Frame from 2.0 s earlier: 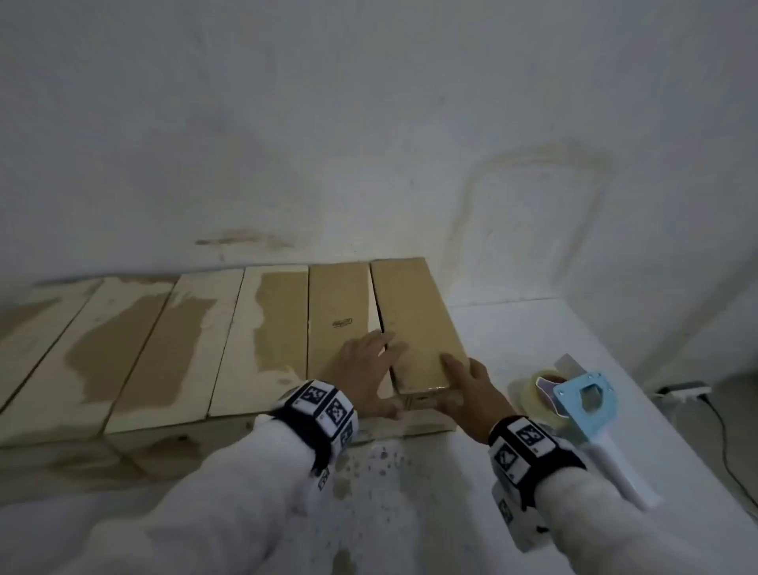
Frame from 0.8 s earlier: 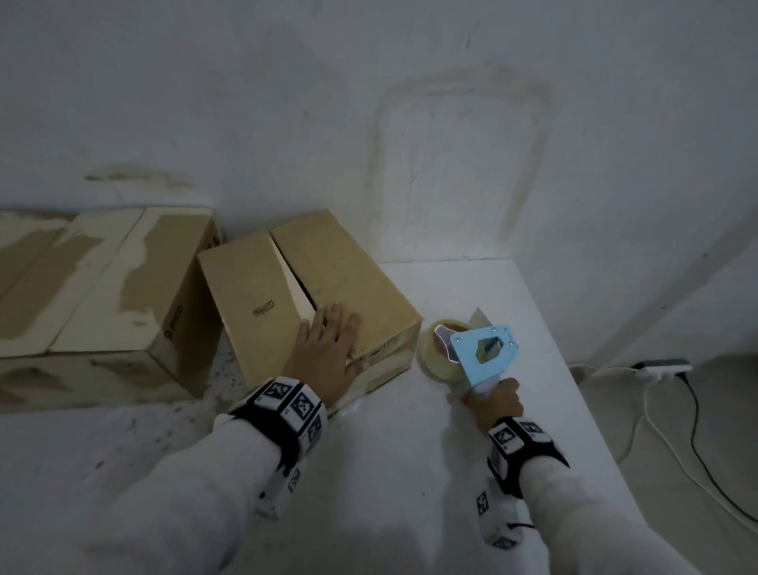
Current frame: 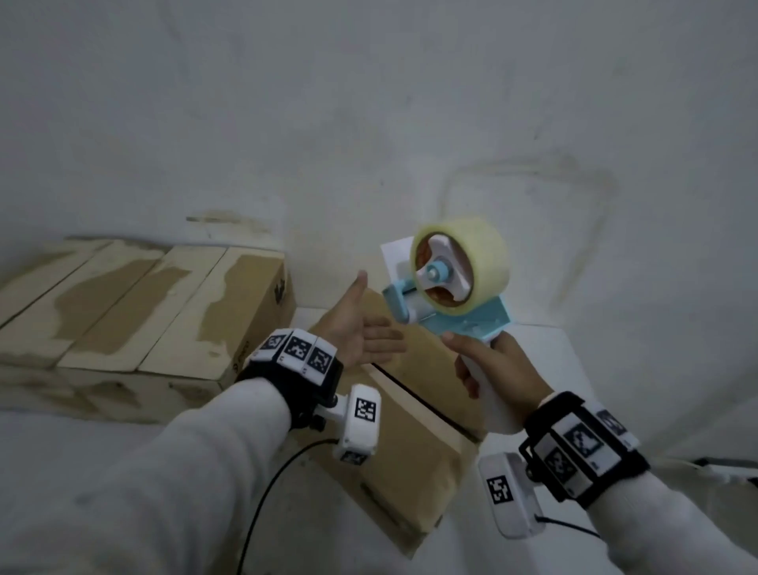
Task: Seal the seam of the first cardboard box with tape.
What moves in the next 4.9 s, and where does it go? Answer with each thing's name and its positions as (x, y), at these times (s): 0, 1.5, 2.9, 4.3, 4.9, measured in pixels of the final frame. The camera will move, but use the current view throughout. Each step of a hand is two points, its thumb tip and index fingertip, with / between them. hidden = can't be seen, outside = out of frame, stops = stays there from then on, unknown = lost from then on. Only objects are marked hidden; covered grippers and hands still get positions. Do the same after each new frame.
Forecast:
small brown cardboard box: (400, 403) (400, 403) (400, 403) (353, 361) (352, 373)
blue tape dispenser with clear tape roll: (454, 285) (356, 294) (342, 310) (413, 348) (407, 377)
left hand: (369, 275)/(395, 326) (312, 308)/(306, 310) (320, 324)/(324, 322) (425, 455)/(357, 384) (425, 445)/(359, 370)
right hand: (441, 338)/(451, 346) (373, 353)/(388, 360) (363, 362)/(372, 364) (408, 397)/(419, 405) (406, 412)/(425, 397)

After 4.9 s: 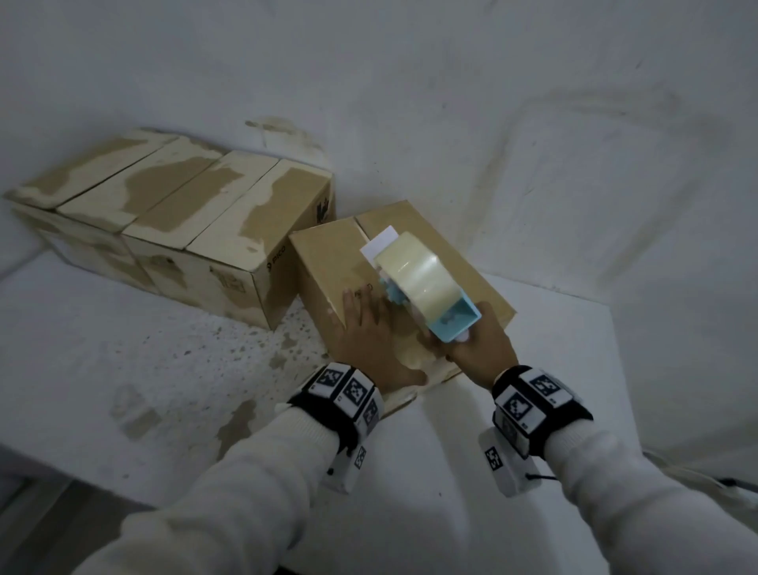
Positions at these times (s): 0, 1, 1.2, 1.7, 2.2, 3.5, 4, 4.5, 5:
small brown cardboard box: (377, 296) (402, 275) (407, 278) (412, 282) (416, 280) (415, 281) (426, 303) (415, 282) (415, 282)
blue tape dispenser with clear tape roll: (424, 288) (489, 318) (490, 308) (514, 354) (539, 376) (567, 377) (520, 294) (438, 260) (420, 269)
left hand: (431, 372)/(383, 291) (439, 364)/(450, 290) (438, 359)/(455, 303) (433, 351)/(455, 310) (435, 353)/(459, 312) (471, 348)/(455, 303) (399, 344)/(432, 314) (365, 220)/(398, 270) (360, 267)/(365, 278)
right hand: (418, 332)/(441, 325) (473, 381)/(480, 379) (480, 386)/(491, 391) (500, 422)/(515, 433) (526, 459)/(538, 474) (539, 439)/(555, 456) (500, 370)/(508, 373) (440, 329)/(447, 325) (416, 331)/(428, 330)

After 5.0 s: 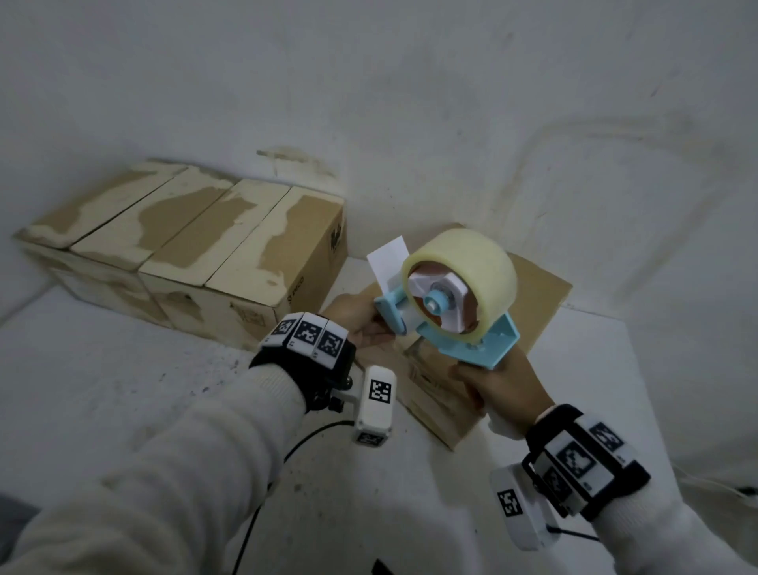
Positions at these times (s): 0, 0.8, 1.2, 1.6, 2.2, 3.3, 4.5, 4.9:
small brown cardboard box: (456, 362) (456, 362) (456, 362) (456, 362) (457, 314) (468, 320) (461, 315) (455, 309)
blue tape dispenser with clear tape roll: (454, 306) (456, 330) (458, 335) (445, 330) (513, 385) (574, 445) (548, 440) (552, 442)
left hand: (385, 300)/(391, 311) (340, 296)/(344, 301) (346, 309)/(340, 317) (371, 307)/(367, 282) (421, 348)/(367, 288) (467, 398)/(434, 327) (474, 424)/(462, 401) (479, 419)/(454, 385)
right hand: (453, 370)/(466, 369) (448, 382)/(460, 385) (447, 384)/(458, 389) (438, 383)/(451, 383) (529, 462)/(543, 471) (586, 526)/(616, 552) (557, 513)/(580, 527) (553, 519)/(579, 536)

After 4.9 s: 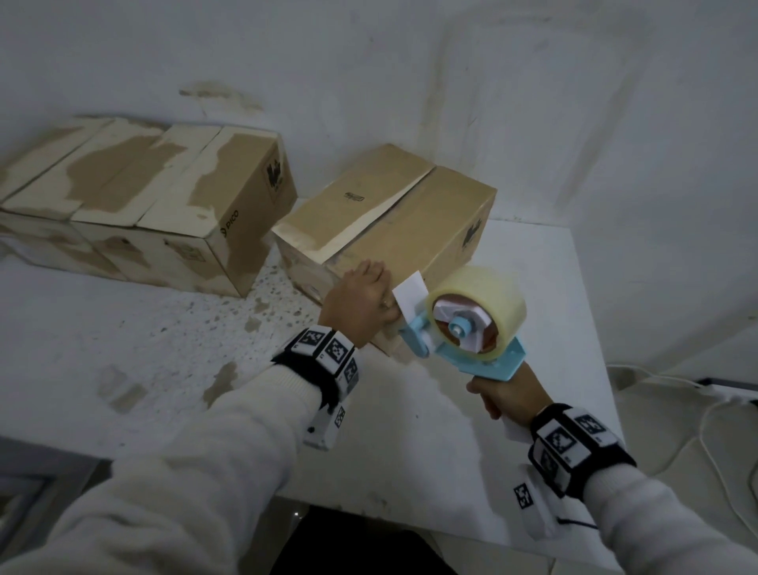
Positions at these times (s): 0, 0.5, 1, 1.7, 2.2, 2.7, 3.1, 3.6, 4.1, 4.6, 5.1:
small brown cardboard box: (385, 223) (363, 248) (378, 273) (378, 273) (378, 273) (378, 273) (378, 273) (375, 271) (378, 274) (356, 248) (360, 254)
blue tape dispenser with clear tape roll: (469, 325) (478, 240) (477, 157) (482, 184) (515, 226) (508, 229) (506, 230) (496, 215) (533, 259) (534, 257) (536, 250)
left hand: (400, 312)/(382, 289) (323, 335)/(337, 281) (390, 146)/(409, 213) (434, 193)/(438, 187) (430, 159)/(425, 142) (427, 173)/(427, 172) (435, 164)/(423, 192) (445, 203)/(434, 179) (452, 223)/(435, 180) (466, 294)/(479, 242) (477, 285)/(480, 240)
right hand: (472, 390)/(488, 397) (458, 313)/(468, 326) (449, 253)/(459, 261) (458, 266)/(467, 273) (483, 287)/(491, 294) (475, 280)/(485, 284) (474, 281)/(484, 285) (469, 273)/(478, 275) (510, 330)/(516, 333) (509, 330)/(515, 332) (514, 324)/(527, 335)

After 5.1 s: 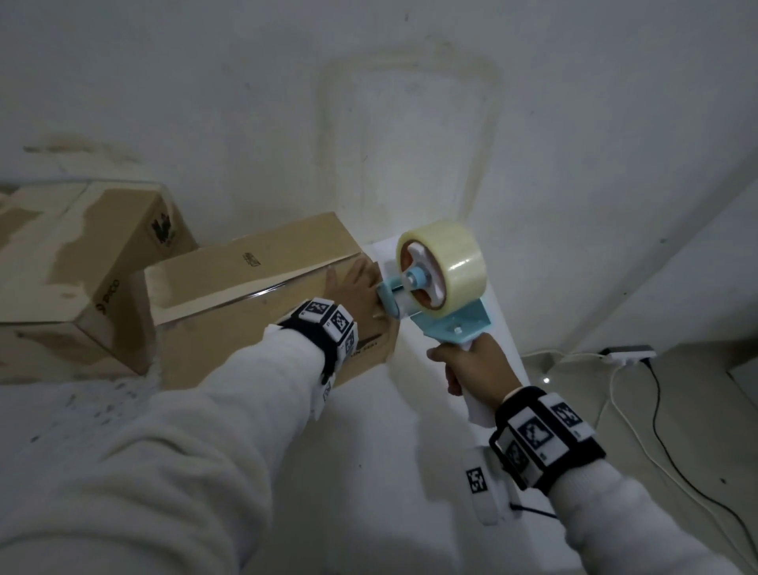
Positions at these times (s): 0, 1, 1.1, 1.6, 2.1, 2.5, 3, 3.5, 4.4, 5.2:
small brown cardboard box: (270, 306) (269, 301) (268, 301) (270, 301) (269, 300) (294, 277) (297, 279) (287, 276) (292, 275) (306, 279)
blue tape dispenser with clear tape roll: (437, 285) (450, 326) (452, 327) (455, 328) (467, 341) (413, 416) (331, 443) (347, 449) stops
left hand: (395, 318)/(391, 271) (398, 311)/(390, 267) (394, 314)/(380, 261) (395, 312)/(374, 261) (406, 312)/(374, 262) (398, 336)/(394, 266) (299, 306)/(277, 252) (228, 307)/(213, 272) (211, 277)/(207, 256) (222, 239)/(223, 222)
right hand: (433, 355)/(446, 365) (442, 391)/(456, 410) (439, 391)/(454, 411) (438, 398)/(456, 402) (455, 405)/(467, 420) (447, 447)/(445, 425) (365, 426)/(351, 399) (368, 351)/(364, 348) (394, 292)/(400, 272) (393, 245)/(391, 231)

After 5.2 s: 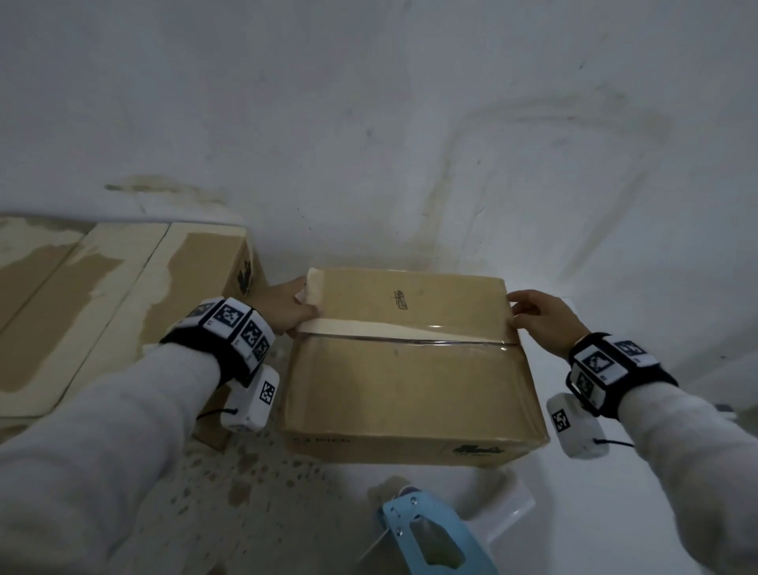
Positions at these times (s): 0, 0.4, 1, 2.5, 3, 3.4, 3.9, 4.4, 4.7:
left hand: (322, 307)/(317, 281) (327, 298)/(325, 284) (322, 269)/(304, 249) (325, 271)/(325, 272) (324, 270)/(317, 274) (325, 299)/(309, 275) (325, 347)/(311, 325) (322, 330)/(299, 312) (315, 366)/(301, 337)
right hand: (515, 322)/(507, 300) (509, 298)/(499, 285) (500, 285)/(495, 268) (499, 286)/(502, 271) (501, 286)/(494, 286) (497, 306)/(485, 299) (510, 367)/(501, 347) (525, 357)/(518, 348) (526, 392)/(537, 370)

